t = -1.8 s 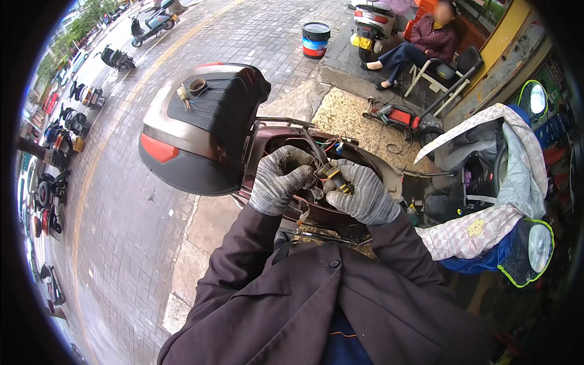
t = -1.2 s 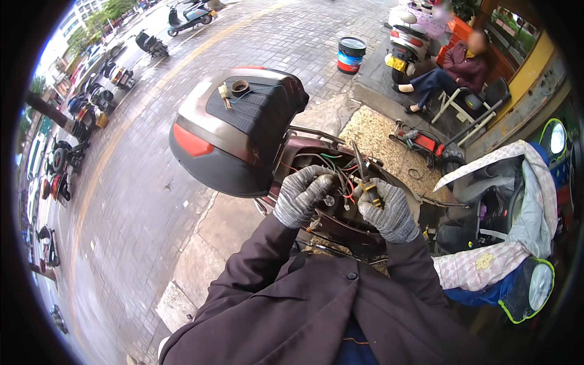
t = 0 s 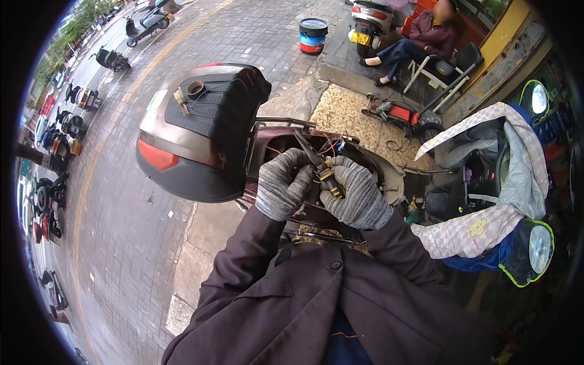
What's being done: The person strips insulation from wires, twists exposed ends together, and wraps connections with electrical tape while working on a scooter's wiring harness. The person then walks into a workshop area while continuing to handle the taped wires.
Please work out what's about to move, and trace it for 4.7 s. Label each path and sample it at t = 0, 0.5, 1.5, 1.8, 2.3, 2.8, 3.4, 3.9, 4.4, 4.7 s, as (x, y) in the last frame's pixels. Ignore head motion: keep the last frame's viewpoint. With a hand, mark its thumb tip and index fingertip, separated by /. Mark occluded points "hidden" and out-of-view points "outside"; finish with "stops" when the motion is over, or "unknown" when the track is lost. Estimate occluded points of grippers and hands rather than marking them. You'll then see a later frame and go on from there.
yellow-handled needle-nose pliers: (324, 172) (332, 162) (300, 158) (310, 182) (321, 188) (352, 150) (321, 159) (330, 155) (366, 171) (372, 208)
dark wiring harness bundle: (312, 182) (292, 184) (266, 179) (270, 191) (290, 202) (300, 205) (284, 190) (290, 178) (302, 173) (304, 165)
left hand: (308, 168)/(316, 161) (283, 161)/(297, 167) (261, 167)/(269, 150) (225, 158)/(255, 164) (238, 148)/(254, 168) (247, 149)/(258, 171) (231, 123)/(246, 131) (252, 128)/(271, 136) (289, 132)/(296, 137) (300, 144)/(300, 146)
right hand: (324, 193)/(331, 183) (329, 183)/(328, 177) (304, 190)/(296, 186) (314, 206)/(311, 202) (334, 214)/(322, 211) (368, 177)/(351, 178) (319, 187)/(310, 164) (322, 180)/(319, 159) (356, 186)/(356, 171) (368, 211)/(363, 212)

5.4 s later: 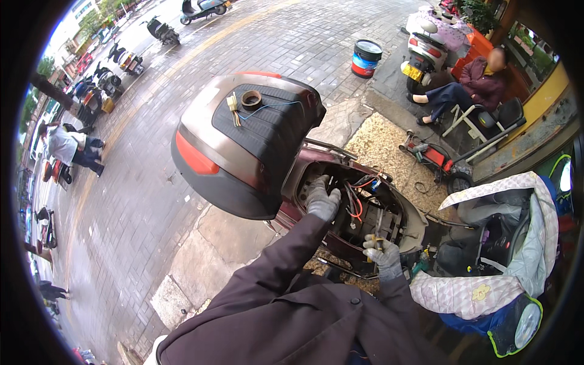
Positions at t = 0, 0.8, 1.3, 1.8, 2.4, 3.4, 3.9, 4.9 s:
yellow-handled needle-nose pliers: (378, 240) (342, 219) (338, 208) (261, 172) (218, 194) (212, 220) (215, 226) (214, 238)
dark wiring harness bundle: (328, 190) (315, 187) (315, 187) hidden hidden hidden hidden hidden
white connector with blue and orange wires: (234, 106) (230, 106) (230, 134) (233, 192) (198, 215) (197, 219) (197, 222) (195, 225)
left hand: (334, 189)/(325, 177) (225, 119)/(237, 109) (224, 134)/(228, 127) (237, 200)/(237, 194) (199, 226)/(205, 222) (197, 222)/(194, 221) (197, 230)/(197, 223) (198, 236)/(197, 232)
right hand: (367, 250)/(368, 237) (332, 235)/(332, 218) (332, 228)/(329, 214) (254, 199)/(251, 185) (213, 217)/(211, 199) (217, 236)/(213, 223) (227, 245)/(219, 221) (224, 255)/(221, 239)

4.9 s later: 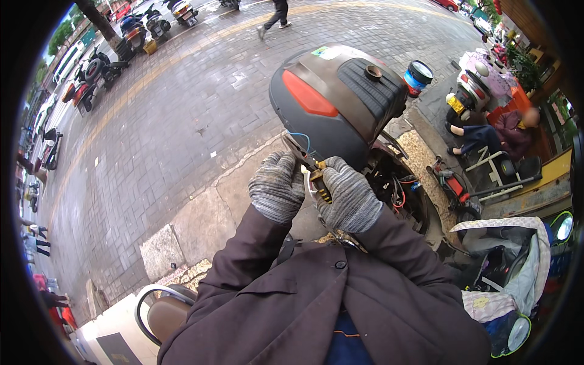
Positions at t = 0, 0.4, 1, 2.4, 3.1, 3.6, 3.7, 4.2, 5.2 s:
yellow-handled needle-nose pliers: (315, 173) (310, 173) (289, 165) (304, 173) (309, 168) (304, 169) (303, 171) (302, 172) (315, 177)
white connector with blue and orange wires: (299, 155) (296, 156) (272, 149) (274, 168) (277, 164) (278, 163) (279, 162) (278, 163) (280, 182)
left hand: (297, 168)/(295, 164) (290, 168)/(292, 159) (265, 162)/(266, 152) (265, 170)/(274, 165) (277, 171)/(276, 162) (280, 169)/(277, 163) (281, 169)/(278, 164) (283, 168)/(284, 161) (284, 184)/(290, 185)
right hand: (320, 193)/(324, 176) (316, 193)/(318, 179) (292, 185)/(296, 169) (313, 200)/(303, 185) (319, 195)/(314, 183) (313, 196)/(314, 186) (311, 195)/(314, 185) (311, 192)/(312, 178) (336, 197)/(324, 198)

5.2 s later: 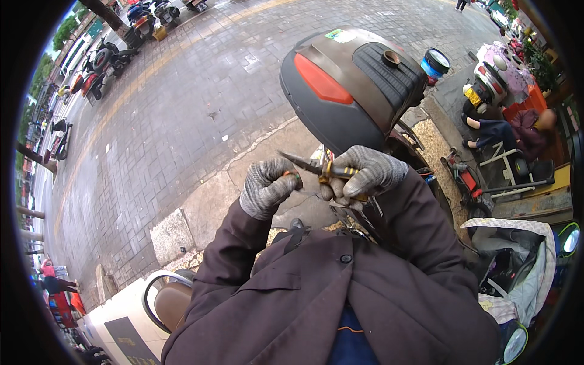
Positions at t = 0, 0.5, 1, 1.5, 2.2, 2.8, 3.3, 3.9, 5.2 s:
yellow-handled needle-nose pliers: (327, 171) (318, 162) (311, 161) (310, 162) (320, 168) (317, 164) (311, 167) (311, 165) (368, 71)
white connector with blue and orange wires: (289, 173) (281, 150) (286, 150) (288, 150) (291, 162) (283, 149) (285, 148) (286, 148) (302, 144)
left hand: (293, 176)/(299, 176) (280, 158)/(284, 150) (290, 155)/(290, 149) (291, 154)/(291, 150) (291, 166)/(296, 168) (289, 157)/(287, 148) (291, 156)/(291, 149) (294, 156)/(294, 149) (302, 155)/(305, 138)
right hand: (348, 193)/(335, 193) (320, 193)/(318, 186) (314, 186)/(322, 175) (314, 182)/(322, 170) (340, 196)/(333, 194) (319, 192)/(314, 189) (311, 191)/(320, 180) (313, 188)/(322, 175) (360, 84)/(375, 72)

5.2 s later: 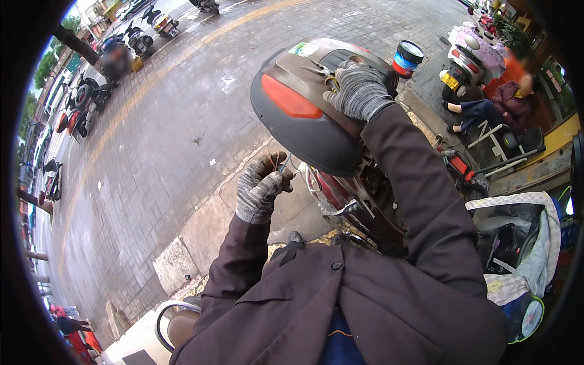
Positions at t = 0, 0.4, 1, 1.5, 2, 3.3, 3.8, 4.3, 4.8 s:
dark wiring harness bundle: hidden hidden (375, 170) (375, 170) (368, 167) (405, 195) (398, 195) (399, 203) (416, 213)
white connector with blue and orange wires: (278, 164) (279, 161) (319, 192) (350, 206) (365, 196) (413, 163) (405, 161) (407, 167) (422, 167)
left hand: (278, 175)/(281, 158) (278, 168)/(285, 153) (319, 199)/(321, 199) (351, 209)/(349, 207) (370, 198)/(363, 198) (419, 173)/(418, 170) (411, 171)/(409, 170) (416, 176)/(411, 172) (427, 180)/(425, 177)
right hand: (327, 95)/(342, 80) (333, 104)/(337, 96) (318, 189)/(323, 185) (380, 159)/(384, 157) (371, 153)/(374, 154) (422, 184)/(424, 179) (418, 186)/(417, 180) (418, 187)/(418, 188) (435, 183)/(434, 187)

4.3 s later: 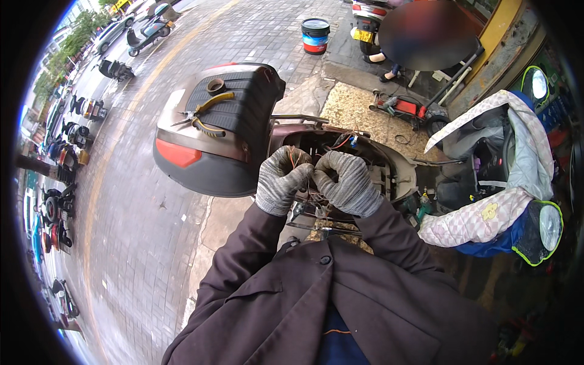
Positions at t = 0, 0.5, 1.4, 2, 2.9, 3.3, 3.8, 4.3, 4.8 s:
dark wiring harness bundle: (315, 193) (338, 195) (336, 192) (330, 186) (327, 183) (331, 177) (330, 182) (324, 186) (331, 181)
white connector with blue and orange wires: (296, 160) (309, 152) (306, 144) (299, 144) (307, 152) (309, 152) (310, 159) (300, 152) (304, 157)
left hand: (307, 164)/(305, 161) (319, 163)/(321, 159) (318, 155)/(321, 150) (312, 154)/(313, 149) (304, 159)/(309, 151) (305, 161)/(302, 159) (306, 166)/(306, 163) (297, 161)/(295, 161) (300, 165)/(299, 164)
right hand: (320, 171)/(322, 172) (339, 157)/(342, 161) (339, 166)/(326, 154) (332, 162)/(319, 151) (329, 153)/(322, 149) (326, 142)/(323, 143) (320, 158)/(314, 153) (317, 160)/(316, 157) (319, 150)/(313, 142)

